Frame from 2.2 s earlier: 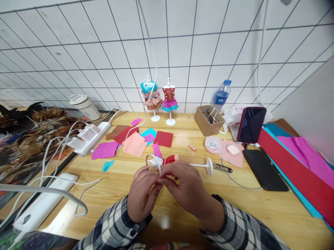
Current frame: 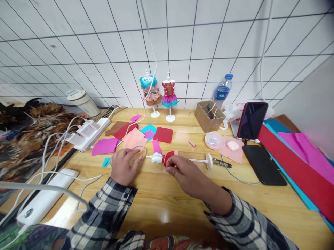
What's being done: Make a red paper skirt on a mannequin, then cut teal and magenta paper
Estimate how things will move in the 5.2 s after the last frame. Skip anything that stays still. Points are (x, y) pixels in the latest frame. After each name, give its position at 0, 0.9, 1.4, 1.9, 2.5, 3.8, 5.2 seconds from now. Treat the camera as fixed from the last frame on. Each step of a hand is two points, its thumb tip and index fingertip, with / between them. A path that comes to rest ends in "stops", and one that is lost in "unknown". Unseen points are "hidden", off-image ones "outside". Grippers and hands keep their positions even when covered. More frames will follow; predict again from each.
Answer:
short piece of white tape: hidden (160, 161) (164, 160) (160, 166) (159, 167) hidden (164, 177)
left hand: (143, 157)/(141, 153) (154, 164)/(165, 164) (157, 171)/(167, 166) (158, 169)/(163, 169) (160, 169)/(166, 170) (161, 180)/(170, 179) (160, 179)/(167, 178)
right hand: (169, 168)/(170, 172) (168, 165)/(163, 159) (167, 167)/(164, 167) (162, 169)/(159, 169) (162, 171)/(159, 169) (225, 102)/(219, 99) (170, 177)/(166, 179)

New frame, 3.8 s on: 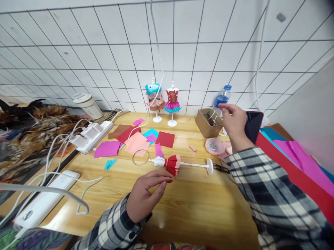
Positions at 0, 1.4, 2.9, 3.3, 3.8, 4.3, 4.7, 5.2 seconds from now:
short piece of white tape: hidden (169, 180) (181, 179) hidden hidden hidden hidden hidden
left hand: (166, 182)/(174, 182) (165, 182)/(171, 180) (172, 189)/(176, 178) (173, 166)/(173, 164) (174, 166)/(173, 165) (175, 168)/(174, 166) (176, 169)/(176, 166) (175, 166)/(174, 166)
right hand: (225, 111)/(219, 107) (175, 180)/(171, 181) (188, 180)/(186, 182) (184, 171)/(180, 171) (182, 172)/(178, 171) (182, 169)/(182, 155) (181, 168)/(179, 156) (179, 169)/(178, 168)

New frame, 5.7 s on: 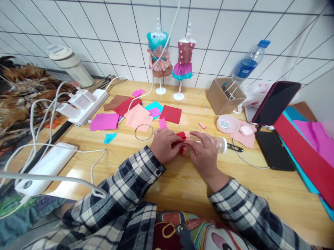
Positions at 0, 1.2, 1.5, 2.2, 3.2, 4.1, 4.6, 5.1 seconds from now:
left hand: (182, 143)/(182, 143) (184, 144)/(183, 145) (184, 145)/(184, 146) (184, 147)/(184, 146) (185, 148)/(186, 150) (187, 149)/(187, 149) (186, 147)/(188, 149) (184, 147)/(186, 144)
right hand: (189, 144)/(185, 143) (191, 146)/(188, 144) (189, 146)/(186, 144) (191, 150)/(190, 151) (190, 153)/(189, 148) (191, 151)/(191, 150) (192, 150)/(190, 148) (193, 148)/(190, 147)

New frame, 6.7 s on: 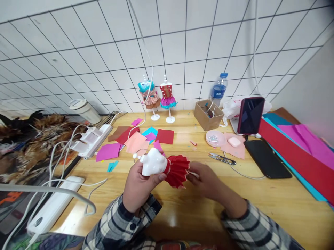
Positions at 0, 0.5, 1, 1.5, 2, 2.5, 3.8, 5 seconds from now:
white mannequin with red paper skirt: (176, 170) (176, 174) (178, 175) (179, 180) (175, 186) (171, 190) (159, 171) (151, 178)
left hand: (165, 174)/(161, 160) (170, 182)/(163, 162) (171, 180)/(166, 162) (173, 179)/(166, 163) (179, 179)/(175, 161) (179, 180)/(174, 166) (161, 167)/(159, 159) (156, 171)/(154, 154)
right hand: (189, 171)/(185, 172) (180, 171)/(176, 170) (182, 171)/(178, 167) (183, 173)/(180, 174) (183, 176)/(178, 174) (184, 185)/(175, 180) (203, 154)/(202, 149) (195, 141)/(197, 144)

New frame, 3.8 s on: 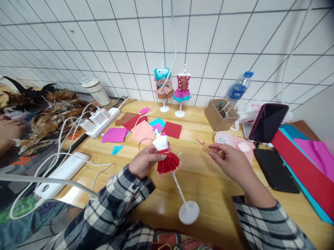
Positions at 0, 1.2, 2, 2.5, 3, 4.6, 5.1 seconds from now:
white mannequin with red paper skirt: (168, 162) (160, 167) (163, 166) (172, 171) (175, 176) (173, 181) (171, 176)
small red paper strip: (200, 142) (201, 139) (197, 142) (177, 165) (175, 165) hidden hidden
left hand: (169, 158)/(167, 150) (164, 161)/(163, 144) (169, 160)/(165, 145) (177, 164)/(174, 148) (179, 169)/(176, 151) (169, 170)/(172, 154) (160, 185)/(155, 178)
right hand: (211, 153)/(210, 148) (202, 139)/(203, 142) (198, 140)/(196, 139) (181, 174)/(179, 167) (180, 168)/(194, 160) (176, 170)/(182, 160) (181, 185)/(173, 182)

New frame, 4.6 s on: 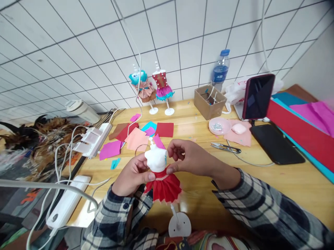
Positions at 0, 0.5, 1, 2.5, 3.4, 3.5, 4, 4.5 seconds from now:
white mannequin with red paper skirt: (164, 187) (155, 184) (140, 202) (167, 173) (162, 164) (164, 157) (169, 158) (172, 168)
left hand: (157, 176)/(161, 158) (144, 198)/(140, 191) unknown
right hand: (164, 174)/(170, 162) (164, 192)/(156, 191) (169, 214)/(156, 226) (167, 158)/(167, 159) (168, 158)/(168, 148) (170, 154)/(173, 146) (192, 166)/(190, 168) (197, 169)/(191, 171)

